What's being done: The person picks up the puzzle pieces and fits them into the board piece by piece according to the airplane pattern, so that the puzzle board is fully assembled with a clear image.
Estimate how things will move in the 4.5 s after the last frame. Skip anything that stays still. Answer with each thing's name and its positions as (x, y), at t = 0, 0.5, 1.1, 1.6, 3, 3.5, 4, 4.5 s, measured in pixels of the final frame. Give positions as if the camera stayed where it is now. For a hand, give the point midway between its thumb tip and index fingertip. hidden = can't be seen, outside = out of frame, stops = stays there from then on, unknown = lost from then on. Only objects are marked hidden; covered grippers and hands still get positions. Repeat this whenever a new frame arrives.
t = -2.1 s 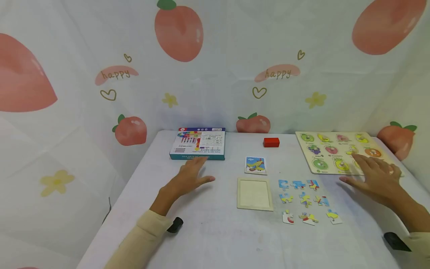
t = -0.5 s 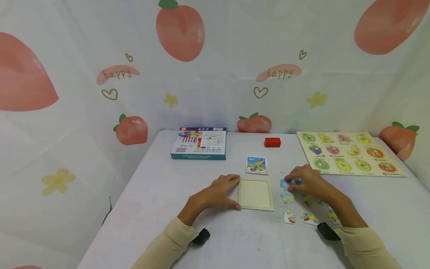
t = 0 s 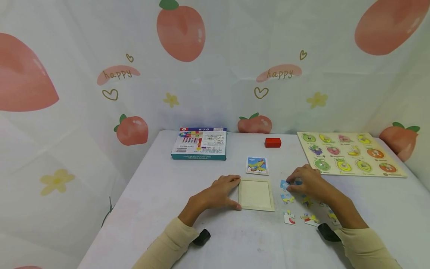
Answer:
blue sky corner puzzle piece: (285, 185) (278, 184) (256, 186) (247, 185) stops
right hand: (285, 188) (278, 186) (257, 188) (247, 188) (251, 184) (279, 186) (298, 186) (300, 187)

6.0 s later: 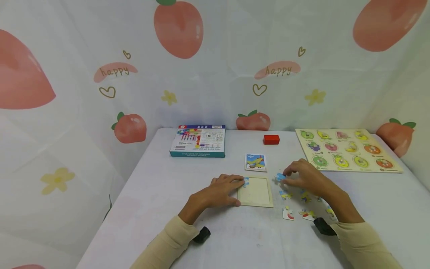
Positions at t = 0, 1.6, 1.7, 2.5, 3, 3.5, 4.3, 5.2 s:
blue sky edge puzzle piece: (280, 178) (252, 181) (252, 181) (251, 181) (254, 181) stops
right hand: (280, 180) (253, 184) (253, 184) (252, 184) (252, 183) (276, 180) (312, 180) (312, 183)

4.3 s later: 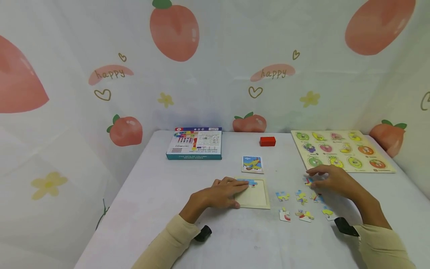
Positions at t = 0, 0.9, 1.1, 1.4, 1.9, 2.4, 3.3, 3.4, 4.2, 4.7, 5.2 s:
blue and red corner puzzle piece: (308, 181) (309, 182) (308, 182) (307, 182) (294, 180) (273, 183) (260, 184) stops
right hand: (308, 181) (308, 184) (308, 184) (307, 184) (294, 181) (272, 185) (258, 186) stops

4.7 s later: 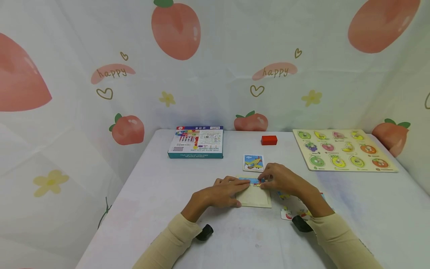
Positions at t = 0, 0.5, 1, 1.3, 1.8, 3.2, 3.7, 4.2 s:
blue and yellow edge puzzle piece: (284, 196) (284, 196) (284, 196) (284, 196) (284, 196) (284, 196) (283, 195) (273, 190)
right hand: (258, 186) (257, 186) (258, 185) (260, 184) (260, 184) (284, 200) (284, 199) (274, 194)

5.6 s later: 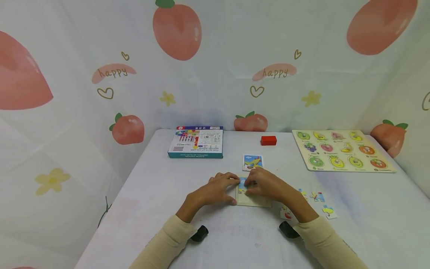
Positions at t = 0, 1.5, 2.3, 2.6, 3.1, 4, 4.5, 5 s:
yellow airplane body puzzle piece: (302, 194) (302, 194) hidden hidden (302, 196) (302, 195) (299, 193) (284, 188)
right hand: (243, 192) (243, 191) (272, 191) (288, 194) (303, 198) (303, 201) (300, 198) (286, 193)

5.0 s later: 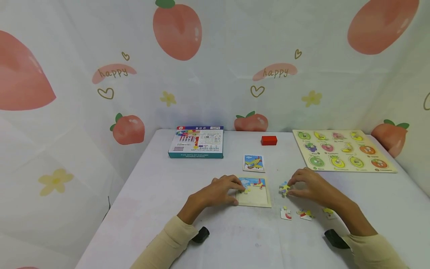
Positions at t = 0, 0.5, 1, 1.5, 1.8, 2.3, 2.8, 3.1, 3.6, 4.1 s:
yellow airplane body puzzle piece: (285, 188) (267, 188) (255, 190) stops
right hand: (286, 193) (269, 191) (257, 192) (254, 193) (253, 193) stops

